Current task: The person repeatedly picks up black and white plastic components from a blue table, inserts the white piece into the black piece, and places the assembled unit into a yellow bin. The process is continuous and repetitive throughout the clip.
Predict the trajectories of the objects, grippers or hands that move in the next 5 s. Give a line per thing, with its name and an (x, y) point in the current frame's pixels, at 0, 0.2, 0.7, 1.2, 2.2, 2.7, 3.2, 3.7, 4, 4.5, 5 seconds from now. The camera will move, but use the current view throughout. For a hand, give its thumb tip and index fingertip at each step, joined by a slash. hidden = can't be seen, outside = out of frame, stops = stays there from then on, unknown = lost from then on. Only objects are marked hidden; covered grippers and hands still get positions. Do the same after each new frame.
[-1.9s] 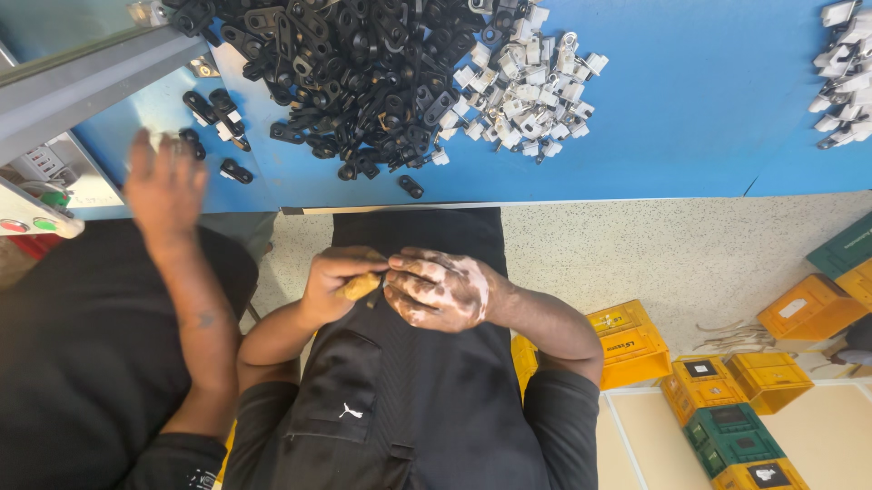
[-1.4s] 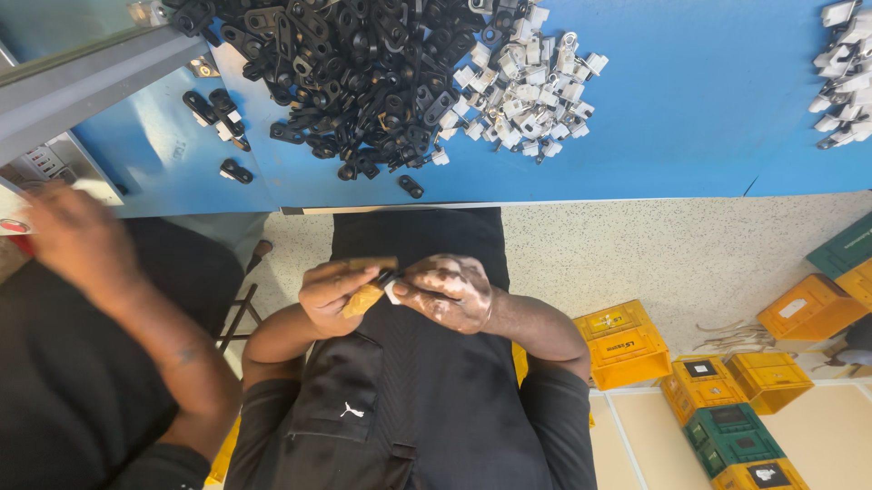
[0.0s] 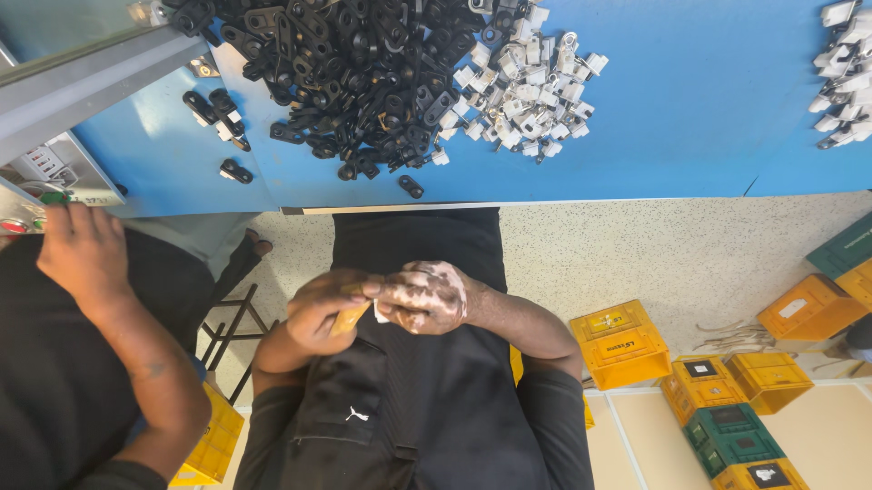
black plastic piece: (377, 291) (373, 300) (373, 306) (371, 290) (155, 140) (155, 140) (155, 140) hidden hidden hidden hidden
white plastic clip: (380, 313) (378, 322) (381, 322) (381, 306) (156, 132) (156, 132) (156, 132) hidden hidden hidden hidden
black plastic piece: (410, 186) (410, 186) (410, 186) (410, 186) (388, 203) (389, 275) (389, 286) (389, 279) (389, 274) (389, 286) (387, 291)
white plastic clip: (440, 157) (440, 157) (440, 157) (440, 157) (445, 279) (404, 270) (397, 281) (397, 281) (397, 281) (404, 298) (398, 306)
left hand: (372, 303)/(356, 291) (365, 309)/(356, 295) (371, 319)/(358, 312) (356, 304)/(362, 280) (380, 205)/(383, 184) (384, 264)/(398, 254) (388, 280)/(397, 269) (396, 284)/(396, 260) (393, 284)/(389, 266) (378, 293)/(372, 281) (381, 310)/(361, 285)
right hand: (387, 306)/(377, 286) (387, 317)/(386, 309) (382, 303)/(410, 317) (383, 302)/(387, 295) (438, 294)/(434, 281) (407, 273)/(412, 269) (402, 294)/(409, 293) (408, 273)/(415, 275) (407, 266)/(412, 277) (409, 288)/(417, 290) (388, 311)/(399, 308)

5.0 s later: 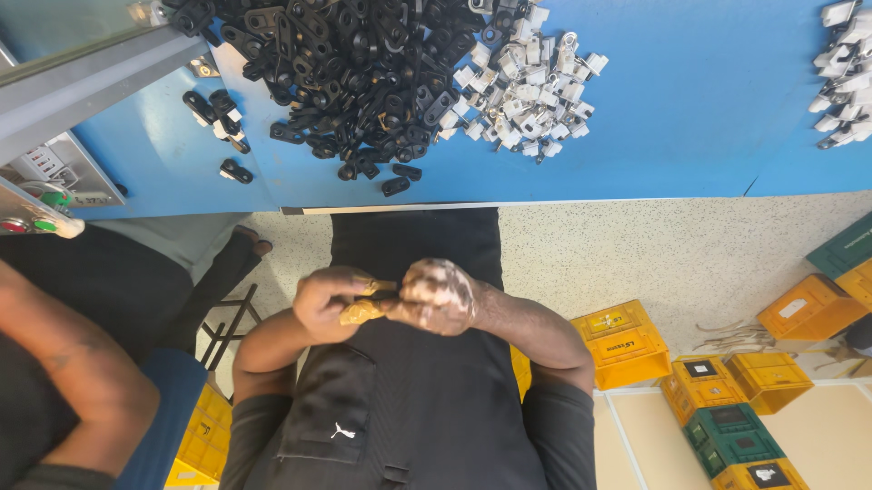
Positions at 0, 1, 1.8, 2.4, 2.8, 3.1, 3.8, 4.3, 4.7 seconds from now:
black plastic piece: (384, 293) (378, 303) (218, 144) (171, 147) (171, 147) (171, 147) (171, 147) hidden hidden
white plastic clip: (396, 307) (384, 322) (224, 146) (162, 151) (162, 151) (162, 151) hidden hidden hidden
black plastic piece: (395, 186) (395, 186) (395, 186) (384, 203) (370, 245) (383, 266) (382, 288) (387, 278) (394, 289)
white plastic clip: (474, 129) (474, 129) (474, 129) (463, 157) (424, 260) (405, 275) (394, 293) (402, 289) (411, 298)
left hand: (378, 311)/(359, 286) (372, 328)/(363, 291) (232, 181)/(219, 169) (370, 216)/(374, 191) (366, 251)/(362, 231) (360, 273)/(375, 250) (385, 289)/(379, 285) (388, 295)/(382, 267) (389, 302)/(382, 278)
right hand: (386, 313)/(397, 310) (385, 307)/(396, 301) (415, 183)/(421, 162) (465, 158)/(473, 145) (432, 282)/(416, 253) (404, 275)/(411, 262) (385, 290)/(396, 278) (400, 284)/(399, 268) (405, 307)/(421, 291)

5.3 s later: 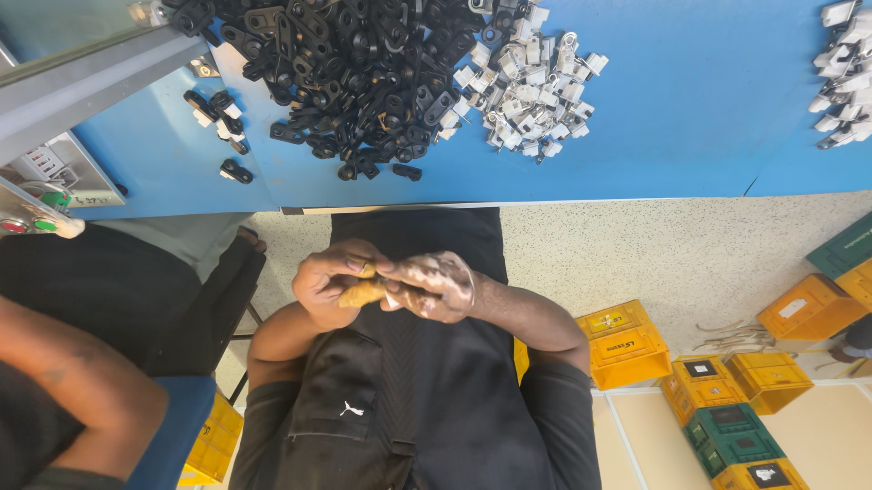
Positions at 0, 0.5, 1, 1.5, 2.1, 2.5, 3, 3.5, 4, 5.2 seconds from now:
black plastic piece: (380, 279) (381, 284) (268, 164) (255, 167) stops
white plastic clip: (392, 301) (389, 300) (281, 171) (248, 174) stops
black plastic piece: (406, 171) (406, 171) (406, 171) (406, 180) (394, 237) (386, 266) (379, 257) (367, 278) hidden hidden
white plastic clip: (448, 120) (448, 120) (448, 120) (441, 132) (413, 240) (403, 253) (388, 271) (377, 285) hidden hidden
left hand: (376, 294)/(352, 273) (366, 296)/(355, 285) (284, 185)/(265, 172) (403, 190)/(407, 173) (382, 239)/(390, 222) (384, 265)/(387, 244) (368, 276)/(361, 252) (362, 295)/(347, 269) (300, 293)/(289, 282) (129, 265)/(141, 259)
right hand: (397, 296)/(395, 270) (379, 306)/(392, 289) (435, 192)/(438, 178) (447, 138)/(457, 133) (414, 240)/(418, 227) (406, 270)/(402, 264) (388, 267)/(409, 272) (377, 288)/(384, 277) (311, 301)/(308, 293) (396, 370)/(363, 353)

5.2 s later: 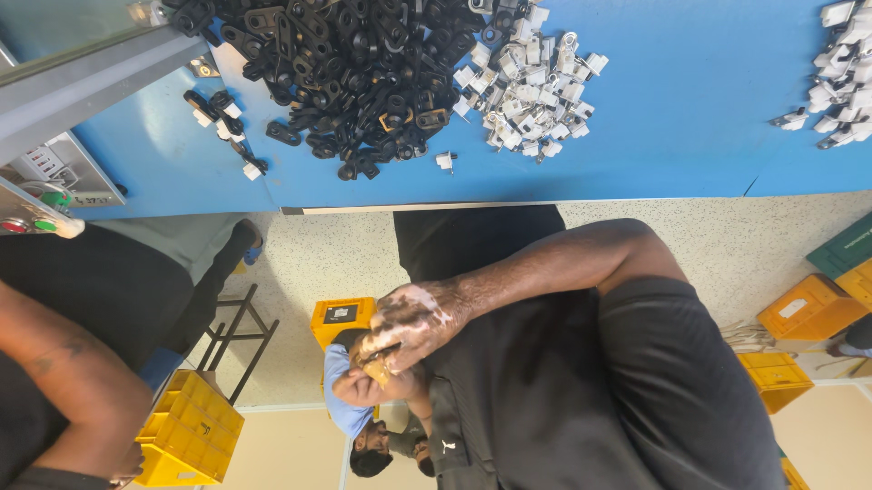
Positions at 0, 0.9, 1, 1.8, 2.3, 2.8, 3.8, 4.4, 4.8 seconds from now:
white plastic clip: hidden (398, 369) (400, 363) (320, 308) (324, 300) (328, 291) (293, 286) (249, 230) (216, 188)
left hand: (130, 262)/(142, 256) (33, 203)/(62, 211) (46, 217)/(74, 219) (299, 289)/(307, 277) (246, 285)/(228, 278) (311, 282)/(311, 266) (90, 183)/(73, 168) (232, 109)/(215, 90) (280, 147)/(250, 128)
right hand: (397, 368)/(364, 351) (399, 367)/(377, 357) (403, 368)/(384, 358) (312, 307)/(295, 286) (254, 278)/(222, 265) (326, 284)/(299, 277) (322, 296)/(281, 267) (349, 222)/(336, 195) (439, 180)/(444, 151)

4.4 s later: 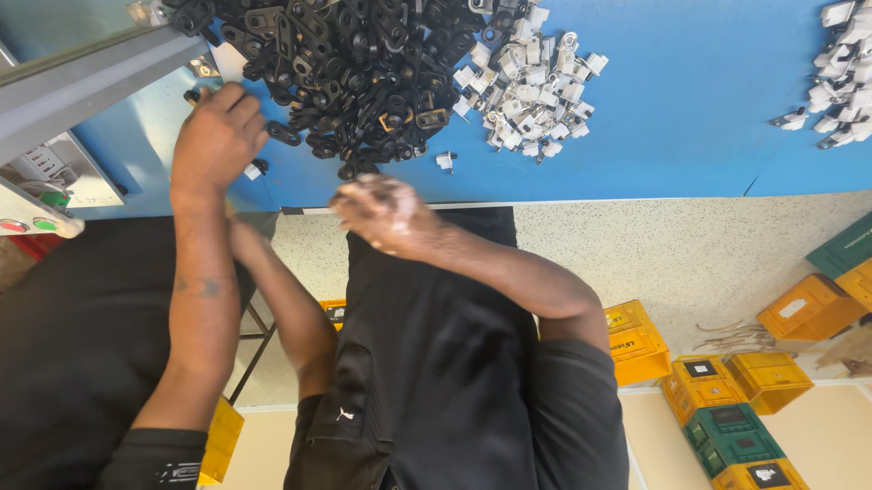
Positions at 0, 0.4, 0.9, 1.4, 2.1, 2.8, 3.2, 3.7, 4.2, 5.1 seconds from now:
white plastic clip: (252, 229) (219, 187) (219, 187) (219, 187) (219, 187) (219, 187) (219, 187) (219, 187) (219, 187) hidden
black plastic piece: (283, 133) (283, 133) (318, 201) (381, 265) (383, 285) (395, 280) (398, 294) (395, 292) (411, 301) (391, 227)
white plastic clip: (446, 161) (443, 161) (444, 261) (394, 266) (393, 289) (408, 286) (418, 295) (417, 305) (416, 316) (399, 239)
left hand: (235, 108)/(218, 90) (283, 146)/(253, 128) (306, 205)/(303, 192) (376, 265)/(375, 248) (389, 293)/(381, 288) (386, 290)/(379, 276) (389, 310)/(381, 290) (395, 305)/(376, 278) (398, 311)/(388, 296) (390, 242)/(376, 226)
right hand: (352, 222)/(339, 194) (442, 179)/(447, 150) (452, 271)/(430, 257) (409, 266)/(397, 260) (405, 288)/(393, 276) (404, 287)/(406, 271) (411, 301)/(412, 288) (411, 303)/(410, 285) (404, 330)/(423, 303) (424, 263)/(430, 233)

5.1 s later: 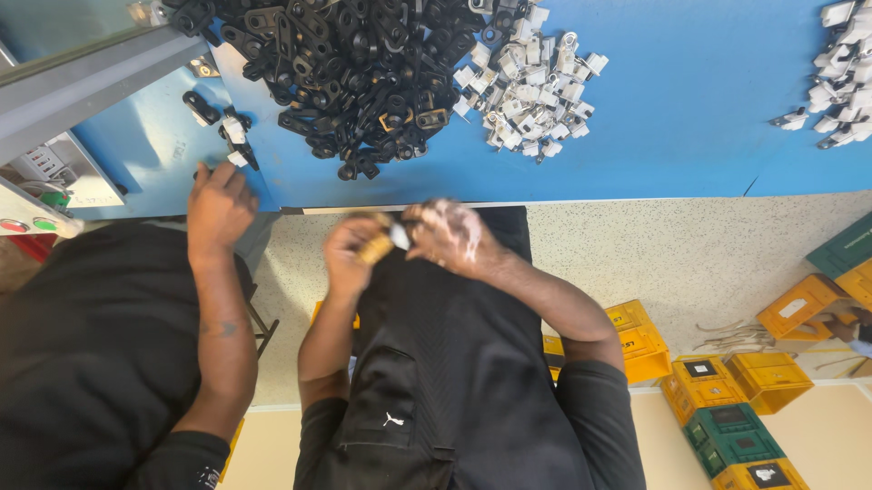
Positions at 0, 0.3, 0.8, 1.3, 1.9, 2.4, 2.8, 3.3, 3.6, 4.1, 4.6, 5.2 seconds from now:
black plastic piece: (391, 225) (224, 137) (224, 139) (224, 139) (224, 139) (224, 139) (224, 139) (224, 139) (224, 139) (224, 139) (224, 139) hidden
white plastic clip: (399, 237) (236, 138) (236, 135) (236, 135) (236, 135) (236, 135) (236, 135) (236, 135) (236, 135) (236, 135) (236, 135) hidden
black plastic piece: (368, 167) (368, 167) (368, 167) (381, 192) (397, 220) (396, 282) (390, 279) (395, 288) (392, 290) (377, 286) (388, 281) (401, 275)
white plastic clip: hidden hidden (523, 145) (449, 203) (434, 224) (415, 257) (399, 286) (408, 291) (405, 299) (403, 307) (401, 317) (409, 290)
left hand: (390, 240)/(376, 223) (242, 183)/(222, 176) (381, 173)/(363, 156) (402, 202)/(398, 186) (390, 223)/(389, 205) (392, 283)/(400, 264) (395, 285)/(389, 277) (385, 300)/(375, 286) (379, 306)/(370, 293) (370, 311)/(360, 304) (379, 312)/(368, 303) (393, 298)/(380, 287)
right hand: (424, 261)/(430, 231) (524, 140)/(525, 107) (534, 136)/(524, 143) (448, 216)/(459, 208) (434, 232)/(436, 212) (416, 295)/(414, 289) (399, 282)/(408, 276) (404, 288)/(427, 285) (398, 305)/(407, 290) (388, 306)/(380, 289) (407, 317)/(428, 309) (400, 300)/(422, 278)

